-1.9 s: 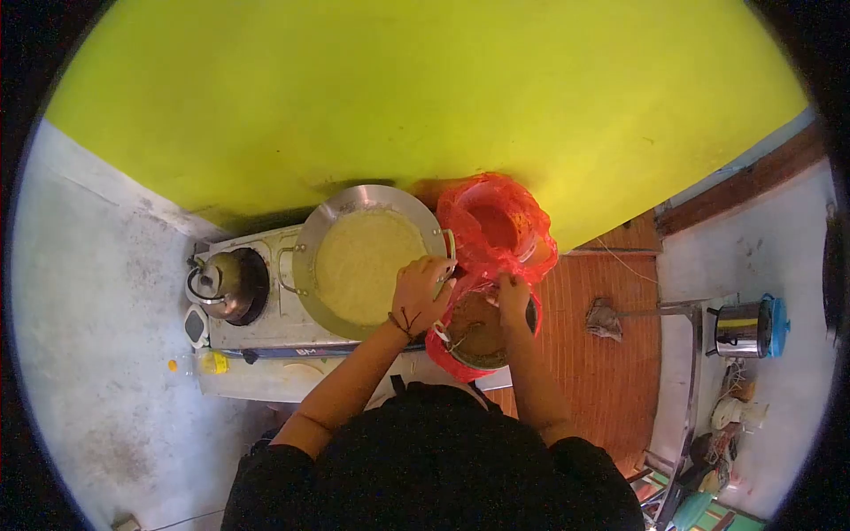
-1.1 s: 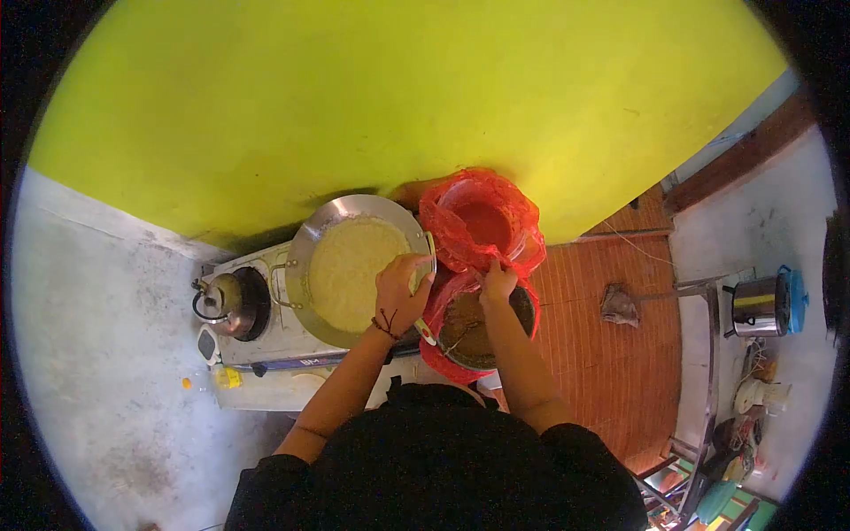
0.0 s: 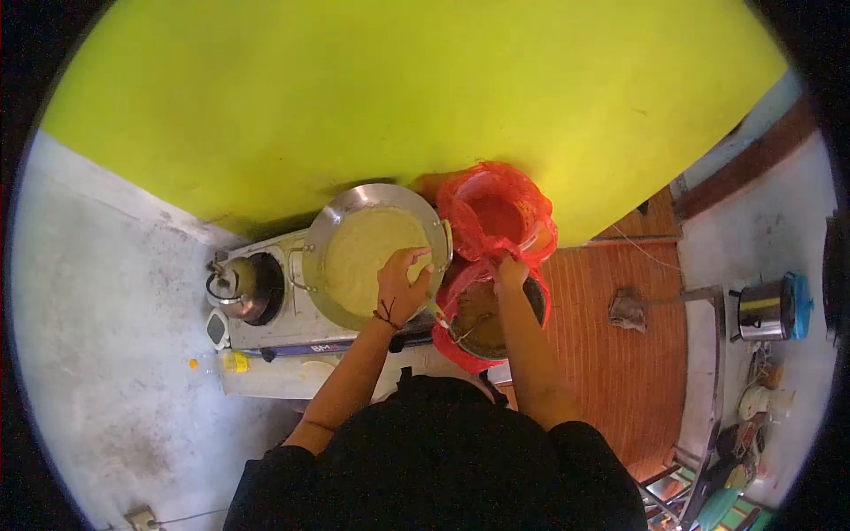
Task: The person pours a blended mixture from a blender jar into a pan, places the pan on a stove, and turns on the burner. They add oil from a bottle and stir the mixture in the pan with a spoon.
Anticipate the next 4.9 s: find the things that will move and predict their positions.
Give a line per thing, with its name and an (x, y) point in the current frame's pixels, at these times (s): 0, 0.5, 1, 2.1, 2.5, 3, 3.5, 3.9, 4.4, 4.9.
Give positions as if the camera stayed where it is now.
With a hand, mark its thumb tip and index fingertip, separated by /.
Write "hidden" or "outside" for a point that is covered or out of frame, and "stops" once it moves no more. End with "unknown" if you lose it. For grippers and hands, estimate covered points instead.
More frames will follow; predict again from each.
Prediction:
clear plastic oil bottle: (222, 362) (222, 362) (222, 362) (222, 362) (222, 362) (228, 362) (213, 369) (288, 342) (392, 332) (412, 323)
yellow bottle cap: (194, 364) (194, 364) (194, 364) (194, 364) (194, 364) (202, 364) (176, 377) (211, 358) (302, 328) (325, 336)
left hand: (429, 268)/(425, 250) (391, 297)/(384, 282) (371, 309)/(363, 297) (253, 366)/(244, 359) (209, 383)/(201, 382) (203, 363)/(194, 361) (176, 378)/(164, 371) (211, 371)/(200, 349) (300, 340)/(297, 322) (320, 342)/(325, 325)
right hand: (501, 251)/(503, 247) (476, 254)/(483, 249) (488, 229)/(494, 220) (260, 347)/(257, 337) (217, 367)/(214, 358) (232, 359)/(232, 349) (221, 366)/(219, 354) (260, 384)/(255, 336) (361, 366)/(357, 321) (389, 349)/(369, 312)

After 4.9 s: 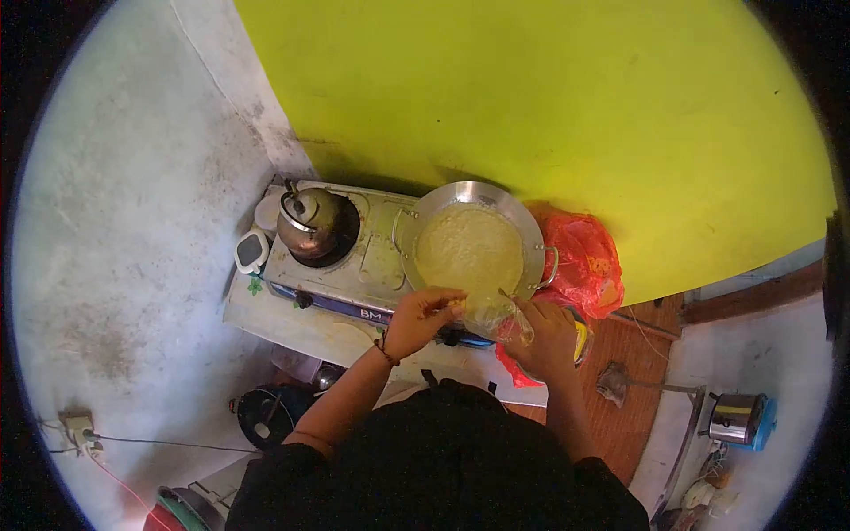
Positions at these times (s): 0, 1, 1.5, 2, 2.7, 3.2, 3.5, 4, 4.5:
clear plastic oil bottle: (511, 323) (545, 285) (546, 236) (580, 257) (560, 302) (505, 217) (553, 208) (555, 270) (509, 293)
yellow bottle cap: (454, 305) hidden hidden hidden hidden hidden (375, 282) (413, 265) (449, 254)
left hand: (460, 309)/(462, 295) (398, 288)/(401, 285) (390, 281)/(394, 278) (403, 277)/(406, 275) (414, 279)/(413, 273) (373, 283)/(374, 280) (374, 281)/(376, 275) (413, 272)/(410, 258) (448, 259)/(446, 249)
right hand: (517, 337)/(519, 298) (510, 299)/(502, 260) (509, 238)/(511, 200) (558, 246)/(569, 225) (537, 299)/(539, 280) (476, 224)/(470, 204) (526, 194)/(529, 192) (543, 282)/(564, 252) (497, 316)/(516, 267)

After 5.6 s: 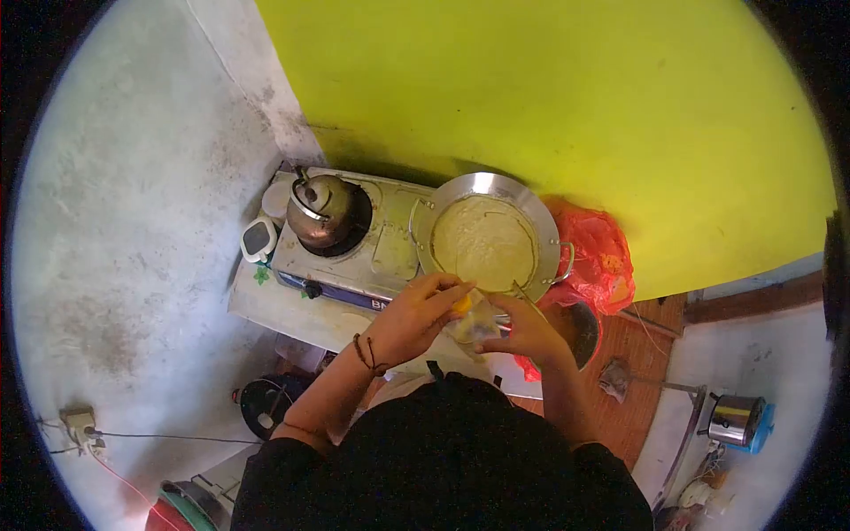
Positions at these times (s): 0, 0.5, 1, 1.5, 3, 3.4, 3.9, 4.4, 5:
clear plastic oil bottle: (478, 325) (324, 308) (293, 319) (279, 301) (287, 298) stops
yellow bottle cap: (461, 304) (301, 306) (274, 317) (265, 299) (261, 292) stops
long-handled metal spoon: (521, 291) (521, 291) (521, 291) (521, 291) (519, 296) (505, 267) (529, 238) (481, 217) (491, 281)
left hand: (453, 315)/(471, 284) (308, 318)/(298, 292) (279, 323)/(268, 307) (270, 306)/(259, 291) (408, 254)/(407, 230) (406, 253)/(404, 230) (404, 286)/(400, 264) (394, 292)/(390, 272) (416, 273)/(409, 249)
right hand: (480, 351)/(475, 304) (360, 322)/(348, 291) (312, 316)/(308, 300) (322, 314)/(320, 299) (523, 306)/(533, 304) (514, 295)/(521, 286) (536, 263)/(542, 251) (485, 241)/(492, 225) (513, 309)/(516, 299)

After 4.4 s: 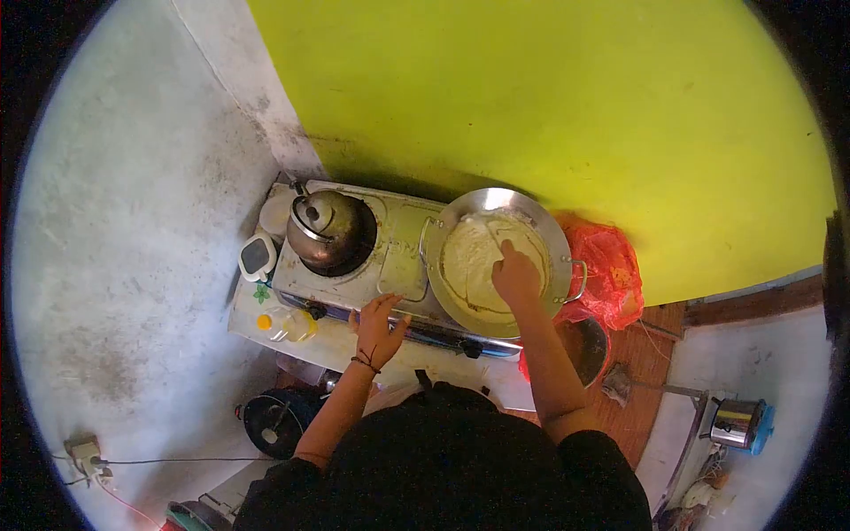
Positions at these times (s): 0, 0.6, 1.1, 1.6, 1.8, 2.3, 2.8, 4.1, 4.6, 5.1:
long-handled metal spoon: (494, 238) (507, 307) (501, 273) (527, 261) (523, 290) (506, 312) (512, 244) (527, 244) (480, 268) (531, 316)
left hand: (406, 320)/(401, 298) (429, 299)/(421, 275) (433, 312)/(425, 287) (452, 344)/(455, 327) (456, 349)/(460, 332) (454, 354)/(457, 340) (450, 350)/(453, 335) (447, 346)/(448, 331) (448, 346)/(450, 331) (453, 351)/(454, 336)
right hand: (499, 264)/(506, 246) (530, 337)/(533, 327) (514, 298)/(519, 288) (535, 298)/(539, 285) (531, 326)/(534, 314) (519, 343)/(522, 335) (522, 276)/(522, 262) (524, 271)/(535, 254) (499, 300)/(500, 289) (557, 339)/(556, 334)

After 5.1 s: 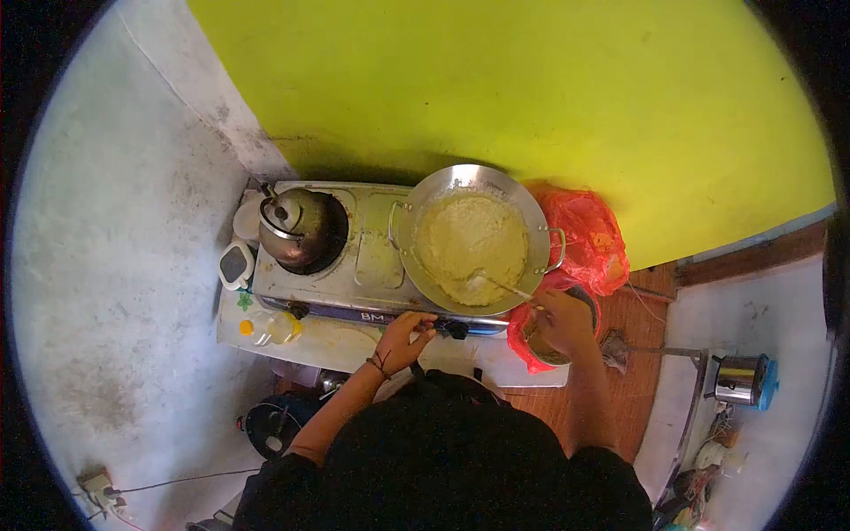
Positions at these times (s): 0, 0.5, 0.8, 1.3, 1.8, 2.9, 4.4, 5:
long-handled metal spoon: (509, 288) (480, 284) (476, 236) (534, 249) (518, 285) (476, 277) (490, 270) (507, 229)
right hand: (538, 310)/(537, 305) (502, 305)/(503, 298) (494, 267)/(495, 259) (545, 280)/(546, 268) (534, 309)/(540, 307) (491, 305)/(492, 292) (513, 297)/(509, 286) (519, 267)/(519, 250)

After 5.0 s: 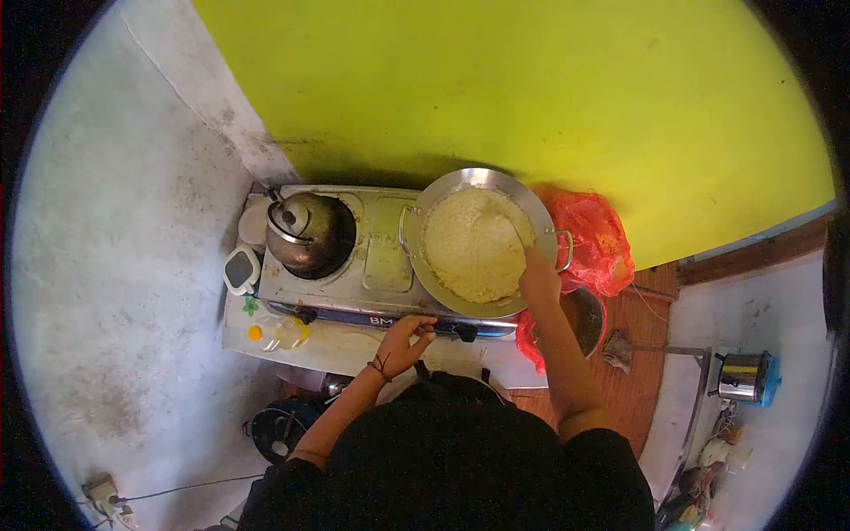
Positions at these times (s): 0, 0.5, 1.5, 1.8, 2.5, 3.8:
long-handled metal spoon: (515, 232) (520, 270) (481, 278) (522, 250) (529, 292) (537, 247)
right hand: (528, 269)/(527, 253) (539, 296)/(540, 288) (508, 308)/(506, 293) (550, 278)/(546, 262) (535, 318)/(536, 311) (539, 276)/(541, 270)

